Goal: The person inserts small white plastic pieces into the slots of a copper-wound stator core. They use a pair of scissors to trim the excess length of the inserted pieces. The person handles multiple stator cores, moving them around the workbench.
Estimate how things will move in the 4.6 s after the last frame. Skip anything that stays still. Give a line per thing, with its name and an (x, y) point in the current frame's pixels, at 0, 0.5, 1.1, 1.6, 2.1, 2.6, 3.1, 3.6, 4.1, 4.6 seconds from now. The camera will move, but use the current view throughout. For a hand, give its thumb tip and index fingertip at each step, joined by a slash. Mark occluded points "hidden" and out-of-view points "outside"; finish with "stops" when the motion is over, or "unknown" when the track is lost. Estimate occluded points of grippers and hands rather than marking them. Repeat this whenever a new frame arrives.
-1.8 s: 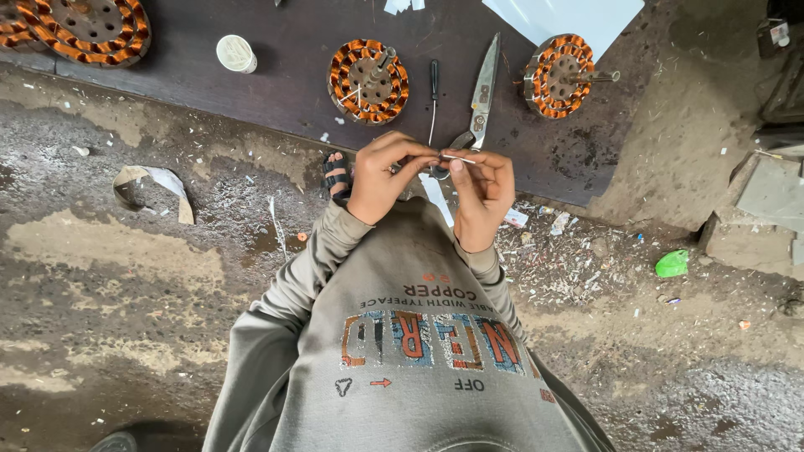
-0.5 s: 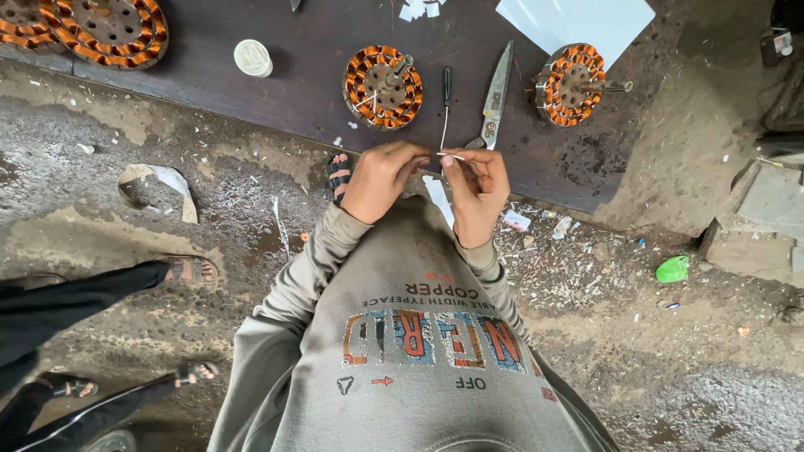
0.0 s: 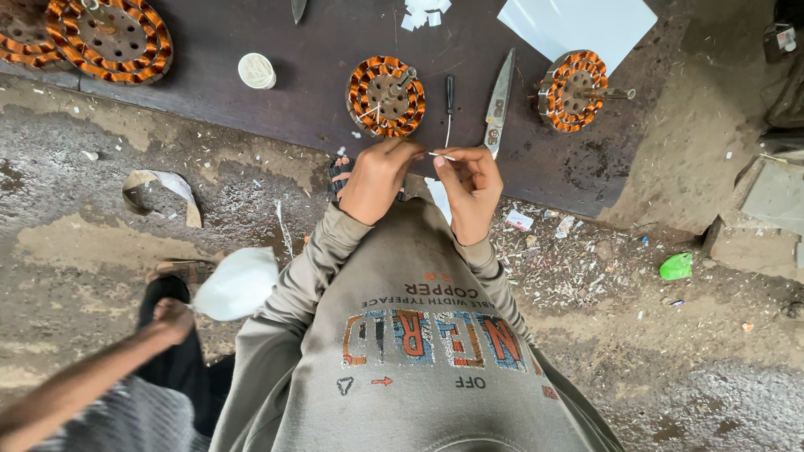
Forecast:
thin white plastic sleeve: (441, 156) (437, 159) (422, 165) stops
left hand: (414, 159)/(422, 148) (423, 162)/(429, 151) (317, 108)/(311, 92) (296, 86)/(296, 85) (341, 100)/(343, 100) (349, 119)/(347, 110) (408, 168)/(401, 160) (393, 138)/(393, 131) (396, 149)/(402, 139) (407, 158)/(406, 150)
right hand: (440, 162)/(452, 158) (449, 159)/(455, 161) (506, 171)/(500, 171) (503, 170)/(499, 172) (477, 163)/(473, 167) (457, 163)/(457, 162) (427, 161)/(428, 148) (487, 144)/(490, 136) (496, 146)/(505, 137) (480, 145)/(489, 136)

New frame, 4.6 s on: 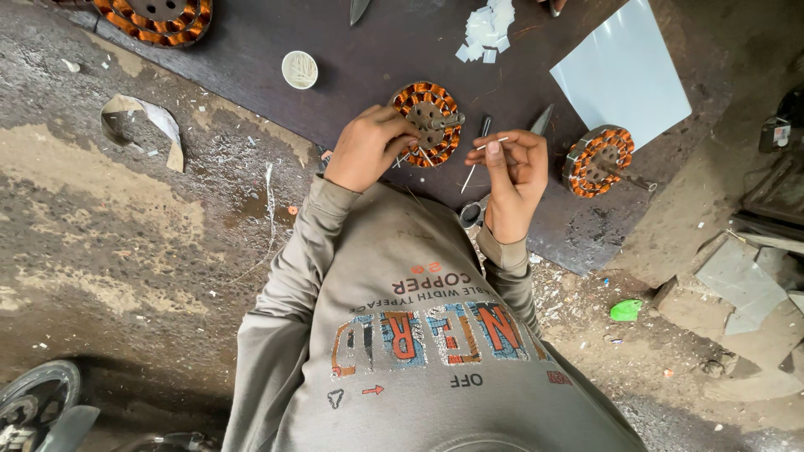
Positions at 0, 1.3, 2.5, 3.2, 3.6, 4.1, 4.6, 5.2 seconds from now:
thin white plastic sleeve: (426, 157) (426, 157) (426, 157) (426, 157) (426, 157) (426, 157) (426, 157) (390, 148)
thin white plastic sleeve: (491, 143) (472, 153) (431, 147) hidden hidden hidden hidden (406, 136)
left hand: (414, 142)/(414, 134) (439, 158)/(442, 147) (422, 152)/(426, 138) (375, 130)/(392, 117) (388, 135)/(398, 131) (397, 140)/(404, 132) (406, 141)/(414, 125) (378, 136)/(380, 123)
right hand: (493, 144)/(504, 137) (471, 158)/(486, 150) (435, 156)/(443, 147) (455, 137)/(456, 136) (454, 144)/(457, 146) (462, 120)/(463, 121) (445, 111)/(450, 110) (409, 139)/(408, 130)

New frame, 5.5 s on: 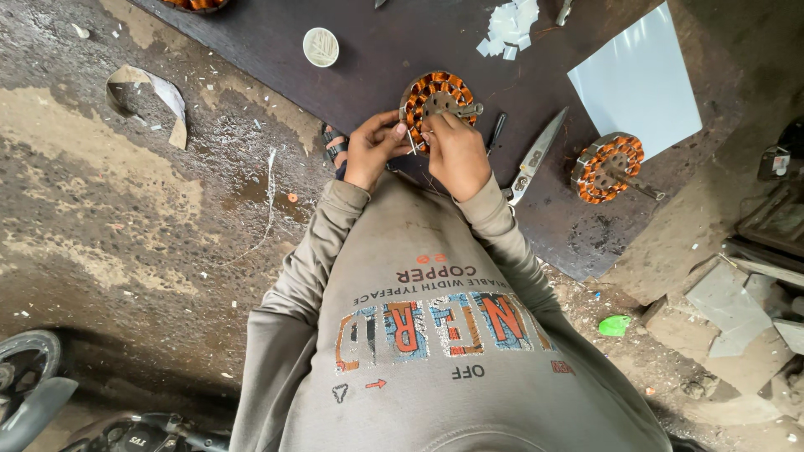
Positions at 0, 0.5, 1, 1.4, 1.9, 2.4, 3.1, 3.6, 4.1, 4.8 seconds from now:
copper-wound stator core with shaft: (437, 110) (440, 110) (439, 109) (430, 107) (433, 108) (440, 111) (440, 112) (444, 112) (452, 116) (451, 120)
left hand: (401, 126)/(403, 112) (402, 132)/(400, 112) (414, 177)/(417, 170) (411, 185)/(415, 178) (410, 177)/(413, 158) (418, 152)/(417, 129) (417, 151)/(416, 132) (418, 150)/(418, 133) stops
right hand: (429, 133)/(427, 128) (443, 147)/(442, 132) (426, 155)/(423, 141) (427, 149)/(427, 141) (434, 149)/(433, 143) (439, 149)/(437, 144) (440, 149)/(435, 141) (439, 150)/(432, 142) (436, 157)/(441, 149) (439, 156)/(443, 149)

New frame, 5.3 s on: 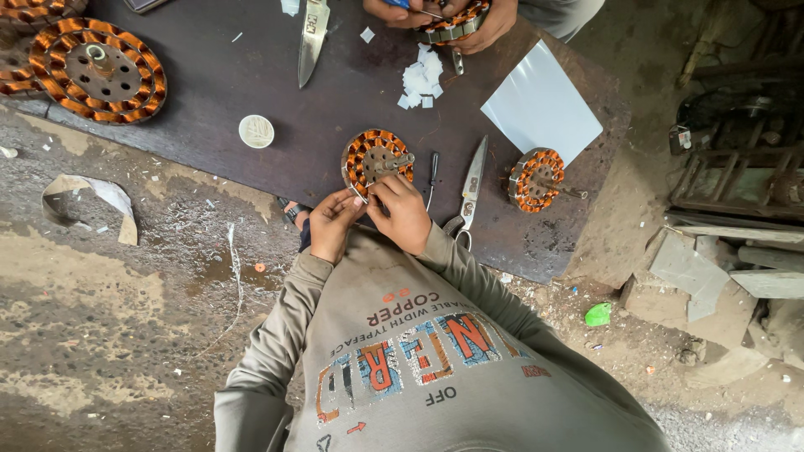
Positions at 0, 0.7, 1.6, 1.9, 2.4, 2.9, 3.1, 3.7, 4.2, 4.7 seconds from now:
copper-wound stator core with shaft: (377, 164) (377, 168) (365, 149) (366, 145) (366, 151) (359, 142) (358, 143) (360, 149) stops
thin white plastic sleeve: (358, 193) (359, 199) (350, 182) (348, 177) (348, 185) (342, 174) (342, 175) (340, 173) (332, 172) (339, 174)
left hand: (356, 202)/(356, 190) (354, 208)/(355, 194) (347, 196)/(350, 186) (347, 195)/(350, 185) (344, 198)/(348, 189) (338, 185)/(341, 175) (340, 184)/(343, 175) (338, 184)/(343, 176) (331, 180)/(340, 172) (337, 184)/(344, 174)
right hand: (371, 200)/(372, 193) (371, 206)/(373, 198) (359, 182)/(358, 171) (357, 178)/(356, 166) (359, 181)/(359, 170) (354, 176)/(353, 166) (353, 177)/(352, 168) (358, 178)/(355, 164) (361, 183)/(363, 168) (372, 187)/(373, 178)

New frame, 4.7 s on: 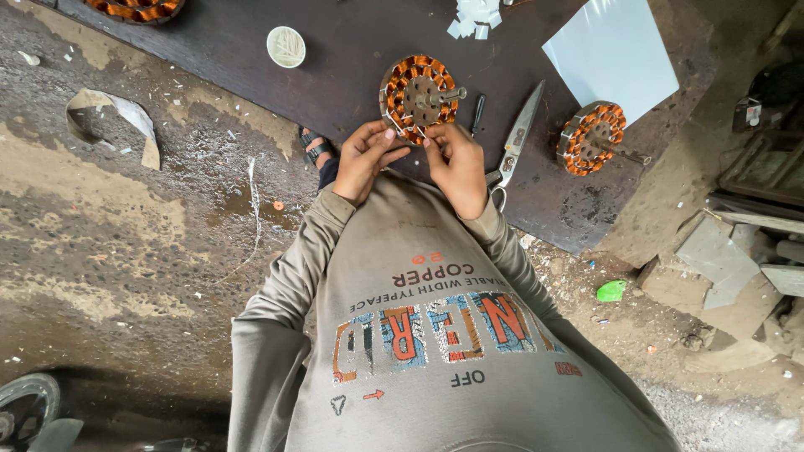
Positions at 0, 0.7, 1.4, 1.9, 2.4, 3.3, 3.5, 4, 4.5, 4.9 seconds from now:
right hand: (428, 142)/(431, 133) (431, 137)/(431, 128) (424, 127)/(418, 118) (427, 135)/(420, 119) (431, 131)/(422, 118) (428, 134)/(422, 123) (431, 138)/(422, 122) (422, 138)/(420, 129) stops

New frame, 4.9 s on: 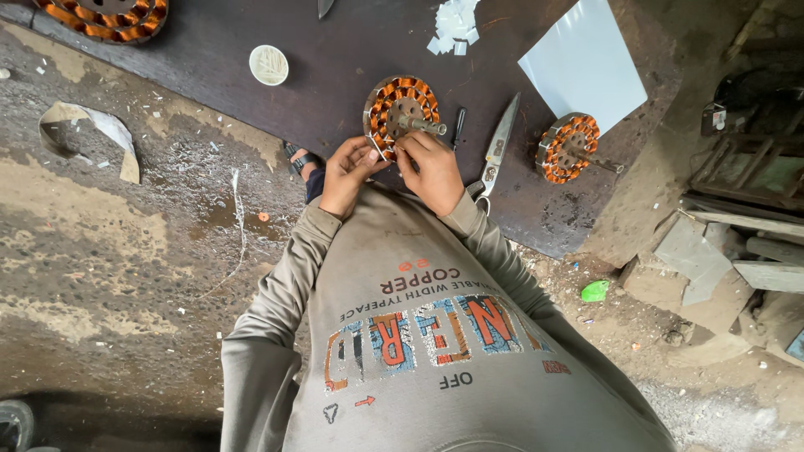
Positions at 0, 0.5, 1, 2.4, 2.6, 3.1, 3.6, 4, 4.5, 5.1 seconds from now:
copper-wound stator core with shaft: (402, 117) (403, 115) (403, 118) (399, 119) (394, 115) (394, 117) (387, 119) (370, 125) (362, 119) (362, 122)
thin white plastic sleeve: (376, 147) (375, 145) (377, 149) (375, 139) (370, 133) (375, 143) (372, 157) (354, 161) (344, 155) hidden
left hand: (373, 154)/(377, 140) (374, 152)/(378, 139) (374, 156)/(378, 142) (368, 149)/(376, 138) (366, 145)/(374, 135) (370, 154)/(375, 142) (350, 151)/(358, 139) (337, 159)/(347, 154) (331, 156)/(340, 151) (330, 156)/(340, 153)
right hand: (399, 151)/(399, 145) (400, 152)/(404, 144) (399, 154)/(401, 146) (400, 149)/(401, 142) (394, 146)/(398, 137) (398, 153)/(404, 136) (362, 216)/(363, 202) (364, 175)/(363, 161) (349, 168)/(355, 157) (345, 154)/(345, 149)

